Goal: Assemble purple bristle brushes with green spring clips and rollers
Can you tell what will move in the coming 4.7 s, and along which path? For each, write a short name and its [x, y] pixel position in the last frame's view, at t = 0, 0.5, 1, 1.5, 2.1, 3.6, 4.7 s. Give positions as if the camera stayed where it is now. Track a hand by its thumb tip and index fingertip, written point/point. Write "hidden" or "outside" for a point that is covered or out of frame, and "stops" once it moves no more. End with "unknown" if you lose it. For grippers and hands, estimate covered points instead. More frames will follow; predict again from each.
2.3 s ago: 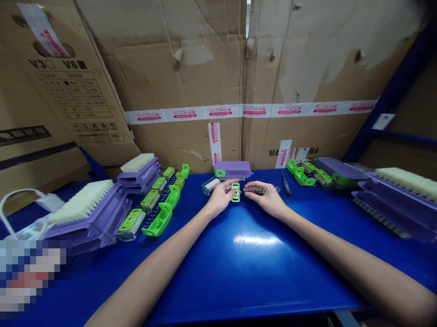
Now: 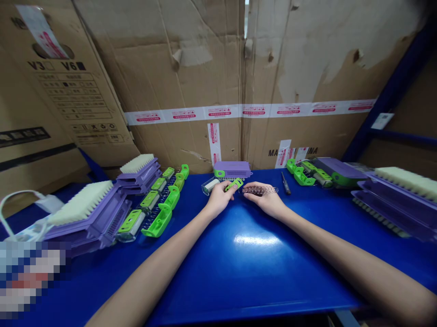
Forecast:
left hand: [239, 185]/[236, 191] [241, 187]/[240, 192] [241, 188]/[240, 194] [241, 189]/[241, 193] [242, 188]/[239, 195] [237, 184]/[232, 178] [235, 187]/[237, 182]

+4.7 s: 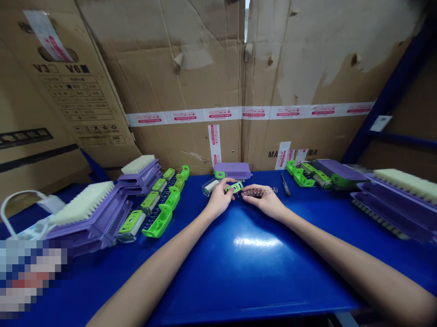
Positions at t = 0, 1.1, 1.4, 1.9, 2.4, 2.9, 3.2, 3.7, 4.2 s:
metal coil spring: [259, 192] [263, 190] [264, 190] [263, 188] [263, 192] [259, 194] [257, 198] stops
left hand: [235, 188]/[237, 183] [243, 190]/[241, 193] [243, 192]/[242, 194] [240, 188]/[238, 192] [240, 189]/[238, 191] [239, 193]/[240, 186] [239, 193]/[237, 189] [241, 193]/[236, 186] [240, 193]/[240, 180]

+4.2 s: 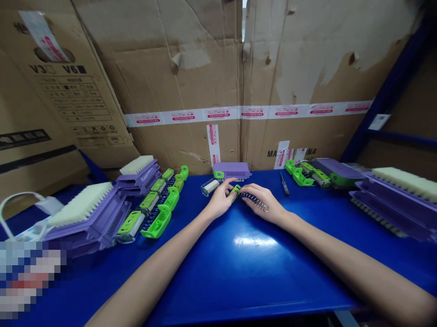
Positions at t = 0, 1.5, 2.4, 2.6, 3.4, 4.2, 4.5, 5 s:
metal coil spring: [255, 200] [255, 197] [254, 200] [255, 197] [257, 189] [258, 193] [257, 193] [256, 197]
left hand: [239, 193]/[239, 180] [238, 194]/[241, 185] stops

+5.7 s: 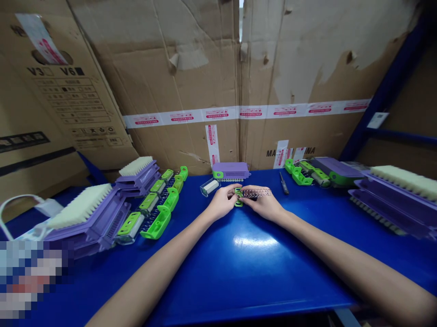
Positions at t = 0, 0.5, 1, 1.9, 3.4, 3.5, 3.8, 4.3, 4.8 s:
metal coil spring: [256, 193] [255, 195] [252, 194] [251, 196] [244, 197] stops

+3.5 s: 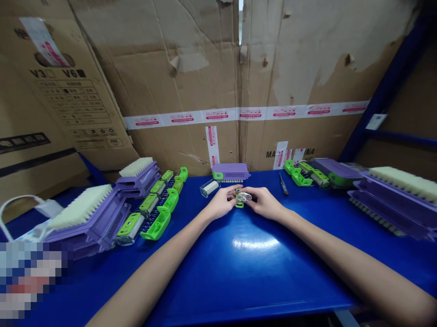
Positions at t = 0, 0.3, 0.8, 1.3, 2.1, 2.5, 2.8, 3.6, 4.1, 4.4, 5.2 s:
metal coil spring: [244, 197] [243, 197] [244, 196] [243, 197] [254, 193] [255, 193] [255, 194] [254, 187] [243, 188] [247, 196] [254, 186]

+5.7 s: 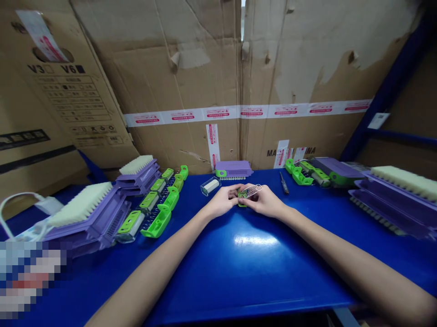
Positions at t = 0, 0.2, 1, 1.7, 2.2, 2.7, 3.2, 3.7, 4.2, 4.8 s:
metal coil spring: [251, 191] [255, 186] [257, 181] [257, 180] [261, 180] [263, 188] [263, 188] [261, 194] [259, 196] [259, 190]
left hand: [247, 201]/[249, 187] [246, 201]/[246, 185] [246, 204]/[246, 187] [248, 205]/[247, 188] [245, 200]/[246, 187] [243, 198]/[243, 189] [242, 192]/[242, 191] [240, 189]/[239, 193] [240, 193]/[242, 192] [241, 190]/[239, 190]
right hand: [240, 201]/[241, 197] [241, 196]/[242, 196] [241, 194]/[243, 195] [241, 193]/[243, 194] [243, 195]/[242, 192] [245, 194]/[244, 192] [243, 194]/[243, 189] [242, 195]/[239, 191] [246, 195]/[239, 192] [245, 191]/[242, 188]

